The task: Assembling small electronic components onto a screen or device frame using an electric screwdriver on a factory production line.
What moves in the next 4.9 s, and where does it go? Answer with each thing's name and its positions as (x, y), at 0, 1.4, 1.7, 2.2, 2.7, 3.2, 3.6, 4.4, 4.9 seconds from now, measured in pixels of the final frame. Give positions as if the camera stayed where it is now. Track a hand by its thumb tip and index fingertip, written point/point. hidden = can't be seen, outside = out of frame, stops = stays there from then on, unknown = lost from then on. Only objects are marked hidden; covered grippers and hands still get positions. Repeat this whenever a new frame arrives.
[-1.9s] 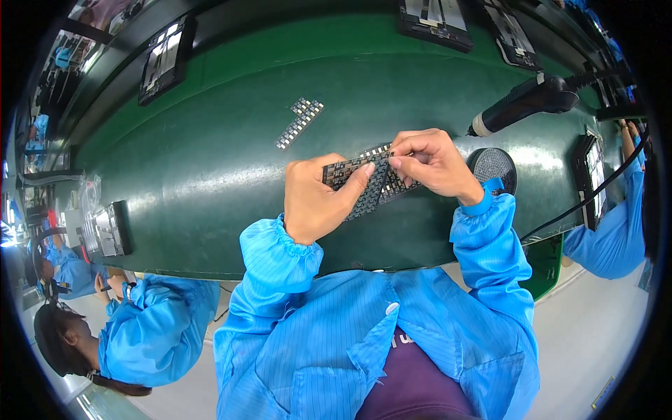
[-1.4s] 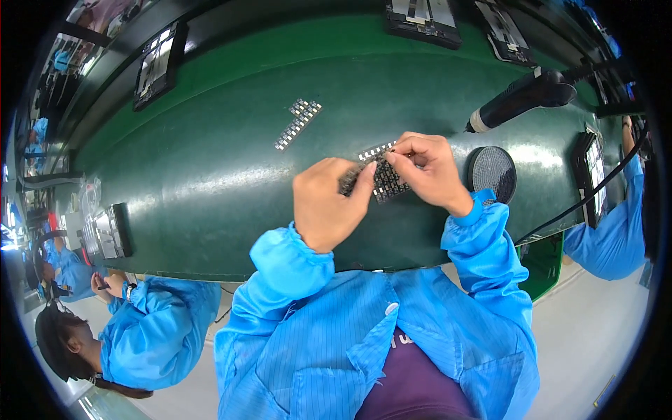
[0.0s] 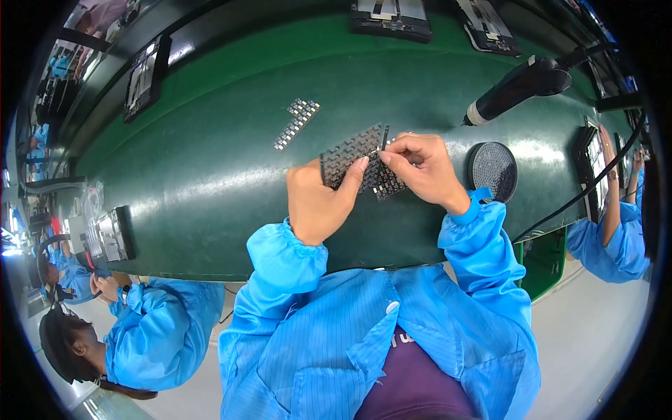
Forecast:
circuit board panel: (353, 157) (307, 139) (280, 141) stops
circuit board panel: (388, 181) (388, 181) (388, 181) (388, 181) (388, 181) (388, 181) (388, 181) (338, 191) (284, 196)
thin black edge strip: (384, 140) (411, 121) (414, 124) (343, 160) (404, 131) (551, 252) hidden hidden hidden
black electric screwdriver: (518, 89) (518, 89) (518, 89) (518, 89) (518, 89) (518, 89) (518, 89) (507, 89) (503, 118)
left hand: (363, 163)/(357, 161) (324, 155)/(331, 160) (305, 172)/(321, 174) (300, 179)/(306, 165) (316, 185)/(324, 173) (306, 168)/(314, 161) (327, 176)/(330, 163) (336, 222)/(333, 192) (291, 227)/(286, 201)
right hand: (385, 157)/(387, 159) (398, 138)/(400, 143) (403, 142)/(403, 146) (350, 180)/(351, 182) (406, 169)/(406, 157) (528, 250)/(544, 249) (574, 280)/(580, 279) (479, 79)/(500, 66) (465, 104)/(483, 85)

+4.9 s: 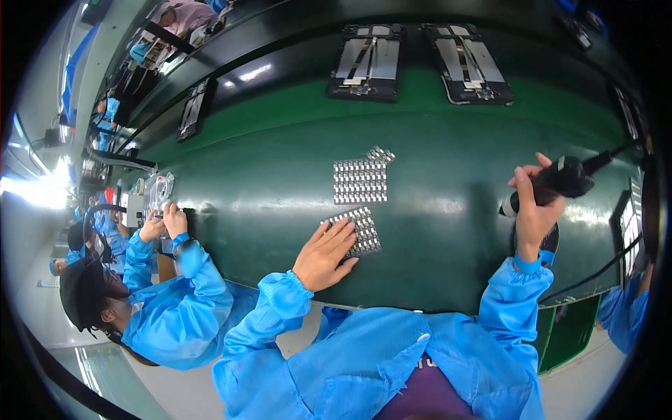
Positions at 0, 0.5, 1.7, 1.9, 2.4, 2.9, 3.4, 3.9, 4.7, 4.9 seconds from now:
black electric screwdriver: (548, 185) (535, 187) (603, 218) (594, 208) (590, 193) (588, 195) (600, 225) (576, 216) (502, 171) (494, 168)
black tablet screen frame: (365, 63) (353, 61) (463, 231) (457, 232) (470, 218) (466, 223) (461, 223) stops
left hand: (352, 259)/(353, 236) (329, 101)/(339, 77) (405, 287)/(425, 263) (423, 306)/(442, 283) (450, 285)/(461, 285) (448, 253)/(455, 249) (461, 255)/(466, 252) (405, 213)/(411, 205) (434, 201)/(431, 196) (433, 199)/(430, 195)
right hand: (518, 170)/(534, 152) (509, 178)/(529, 151) (576, 194)/(587, 190) (563, 188)/(576, 183) (555, 177)/(567, 171) (558, 180)/(572, 174) (574, 200)/(591, 190) (538, 198)/(559, 178) (437, 178)/(454, 149) (428, 176)/(442, 155)

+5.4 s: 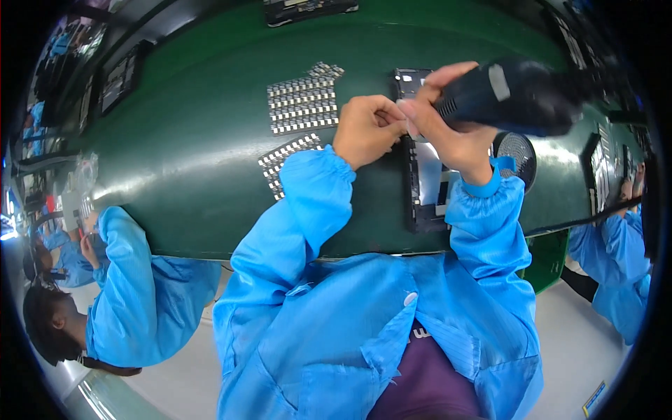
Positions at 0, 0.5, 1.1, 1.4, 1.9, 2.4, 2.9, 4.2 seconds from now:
small circuit board strip: (324, 72) (323, 72) (344, 101) (358, 89) (362, 107) (358, 109) (357, 99) (345, 104)
black electric screwdriver: (494, 97) (488, 104) (471, 83) (466, 85) (540, 96) (591, 147) (576, 132) (491, 54)
left hand: (406, 125)/(402, 122) (340, 76)/(323, 66) (348, 95)/(343, 82) (359, 74)/(358, 70) (357, 103)/(371, 85) (344, 103)/(360, 76) (358, 116)/(362, 103) (369, 148)/(369, 144)
right hand: (404, 105)/(427, 77) (402, 106)/(425, 80) (399, 99)/(416, 70) (397, 101)/(411, 74) (462, 90)/(484, 60) (562, 122)/(571, 118) (542, 112)/(551, 107) (415, 68)/(430, 39)

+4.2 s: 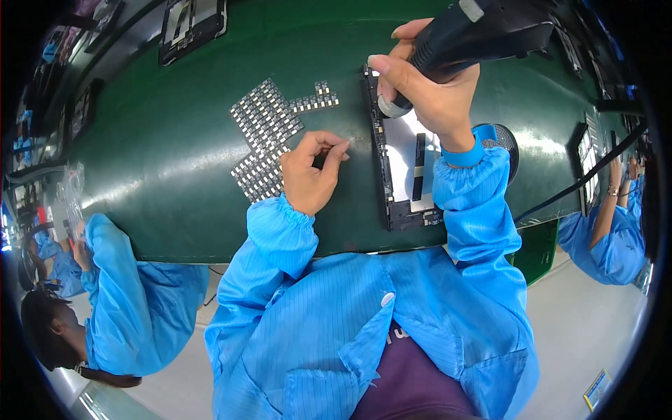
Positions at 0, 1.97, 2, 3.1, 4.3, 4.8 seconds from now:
black electric screwdriver: (462, 44) (497, 108) (498, 107) (478, 88) (565, 133) (565, 129)
black tablet screen frame: (193, 25) (193, 25) (193, 25) (158, 10) (438, 134) (436, 130)
left hand: (340, 146)/(341, 142) (300, 22)/(303, 5) (278, 25)/(282, 6) (124, 44)/(117, 34) (419, 221)/(433, 209) (427, 214)/(435, 211)
right hand: (377, 63)/(393, 32) (450, 110)/(472, 84) (450, 110)/(471, 84) (437, 106)/(457, 80) (533, 109)/(544, 107) (527, 105)/(540, 104)

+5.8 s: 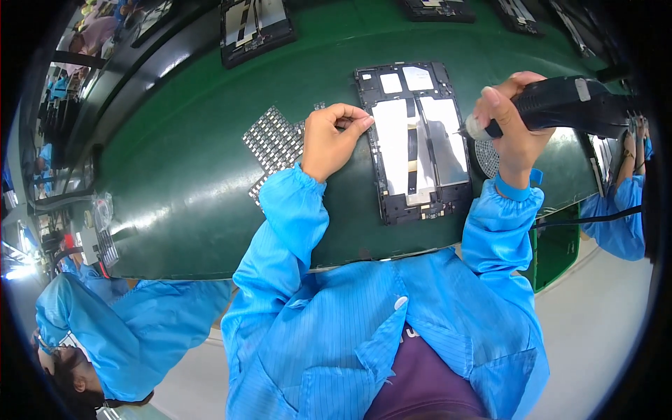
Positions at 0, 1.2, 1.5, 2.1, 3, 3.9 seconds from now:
small circuit board strip: (312, 115) (322, 122) (324, 124) (321, 132) (334, 156) (339, 158)
black electric screwdriver: (551, 107) (423, 50) (417, 60) (411, 66) (500, 58) (550, 100)
left hand: (369, 121)/(365, 118) (369, 123)/(362, 127) (329, 116)/(323, 103) (323, 129)/(318, 113) (334, 153)/(328, 141) (342, 143)/(339, 135)
right hand: (489, 91)/(511, 71) (346, 87)/(355, 59) (340, 101)/(348, 75) (338, 101)/(349, 72) (402, 70)/(420, 35) (504, 87)/(517, 78)

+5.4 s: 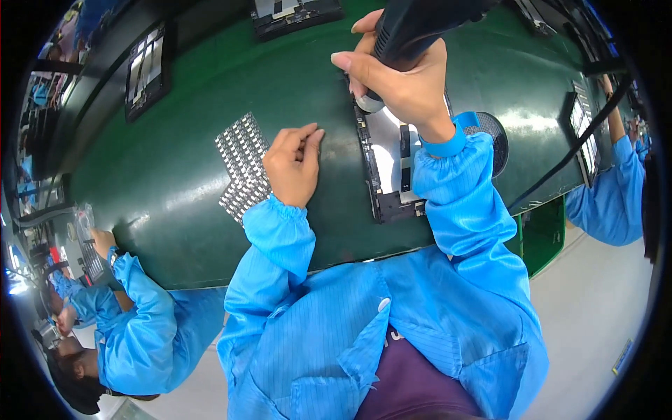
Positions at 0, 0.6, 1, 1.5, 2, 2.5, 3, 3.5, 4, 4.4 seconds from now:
black electric screwdriver: (415, 31) (404, 32) (403, 30) (407, 29) (409, 33) (416, 53) (479, 72) (506, 105) (478, 131) (430, 119)
black tablet screen frame: (401, 145) (401, 145) (401, 145) (401, 145) (401, 145) (401, 145) (401, 145) (405, 127) (417, 78) (429, 28)
left hand: (318, 134)/(315, 128) (313, 132)/(313, 124) (312, 132)/(312, 123) (309, 134)/(314, 123) (308, 137)/(315, 124) (312, 142)/(320, 131) (338, 166)/(341, 147) (371, 209)/(383, 176) (355, 122)/(379, 101) (404, 74)/(407, 51)
right hand: (341, 59)/(357, 28) (335, 62)/(348, 33) (336, 65)/(346, 37) (335, 68)/(346, 44) (330, 80)/(339, 49) (340, 85)/(353, 55) (389, 77)/(413, 44) (447, 101)/(471, 77) (414, 158)/(432, 123) (399, 161)/(404, 132)

